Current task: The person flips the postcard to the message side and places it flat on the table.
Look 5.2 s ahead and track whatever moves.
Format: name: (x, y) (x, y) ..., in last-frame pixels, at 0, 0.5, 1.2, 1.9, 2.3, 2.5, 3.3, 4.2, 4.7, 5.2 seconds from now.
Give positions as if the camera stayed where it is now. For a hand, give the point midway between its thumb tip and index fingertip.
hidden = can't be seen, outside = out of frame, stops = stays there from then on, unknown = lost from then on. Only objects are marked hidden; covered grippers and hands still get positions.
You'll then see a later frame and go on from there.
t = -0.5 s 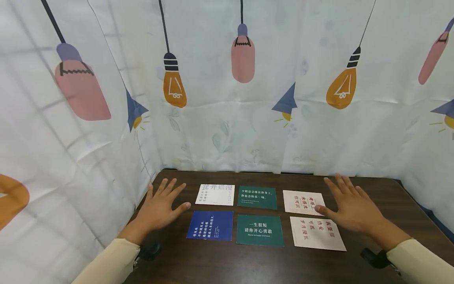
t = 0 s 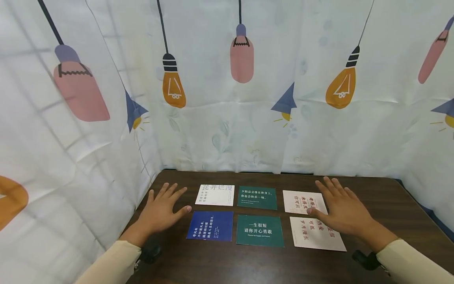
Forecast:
left hand: (179, 199) (180, 202) (181, 207) (181, 211) (182, 213) (182, 213) (184, 216) (184, 219) unknown
right hand: (308, 197) (300, 201) (288, 206) (277, 209) (271, 211) (267, 212) (257, 217) (245, 221) (240, 224) (235, 225)

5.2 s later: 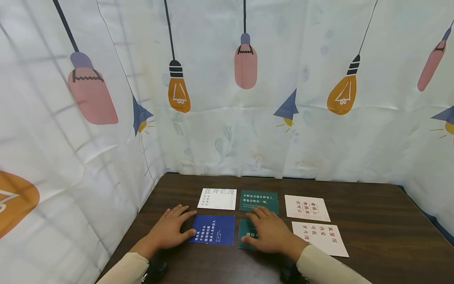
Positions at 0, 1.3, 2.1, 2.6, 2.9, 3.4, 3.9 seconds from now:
right hand: (238, 229) (226, 231) (225, 230) (225, 230) (225, 230) (225, 229) (225, 225)

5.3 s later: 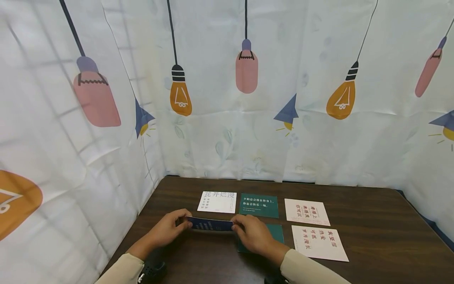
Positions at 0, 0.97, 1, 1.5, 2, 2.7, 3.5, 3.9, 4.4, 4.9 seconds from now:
blue postcard with white back: (211, 225) (210, 229) (210, 229) (210, 230) (211, 231) (210, 233) stops
left hand: (184, 227) (181, 231) (181, 231) (181, 231) (183, 234) (183, 237) (183, 238) (183, 238) (192, 234) (199, 231)
right hand: (224, 229) (225, 236) (225, 236) (224, 237) (222, 240) (221, 244) (221, 244) (221, 245) (226, 241) (232, 238)

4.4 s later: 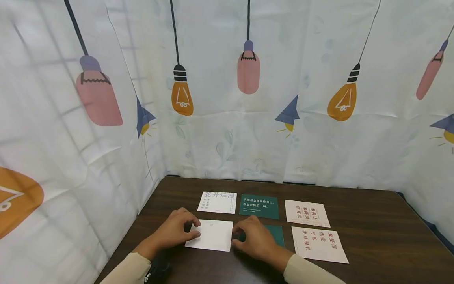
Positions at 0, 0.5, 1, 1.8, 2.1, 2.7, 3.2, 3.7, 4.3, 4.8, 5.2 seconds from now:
left hand: (192, 234) (199, 231) (204, 231) (212, 232) (216, 232) (223, 234) (227, 235) (232, 237) (236, 237) stops
right hand: (226, 241) (232, 238) (240, 236) (250, 236) (254, 235) (261, 237) (265, 237) (269, 238) stops

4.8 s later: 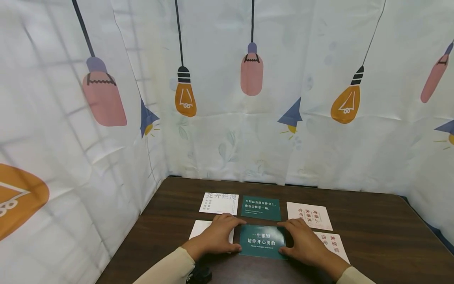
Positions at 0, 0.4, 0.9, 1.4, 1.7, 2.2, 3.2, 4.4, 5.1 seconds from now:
right hand: (272, 241) (272, 240) (271, 240) (272, 238) (275, 232) (278, 234) (280, 239) (279, 243) (279, 244)

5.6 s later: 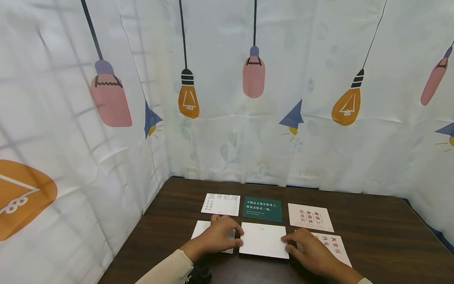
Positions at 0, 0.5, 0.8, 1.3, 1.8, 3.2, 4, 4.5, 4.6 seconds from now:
left hand: (236, 243) (237, 245) (236, 247) (236, 247) (237, 245) (260, 244) (271, 247) (280, 250) (281, 250)
right hand: (277, 248) (276, 252) (277, 254) (276, 254) (277, 254) (303, 249) (313, 249) (319, 251) (320, 251)

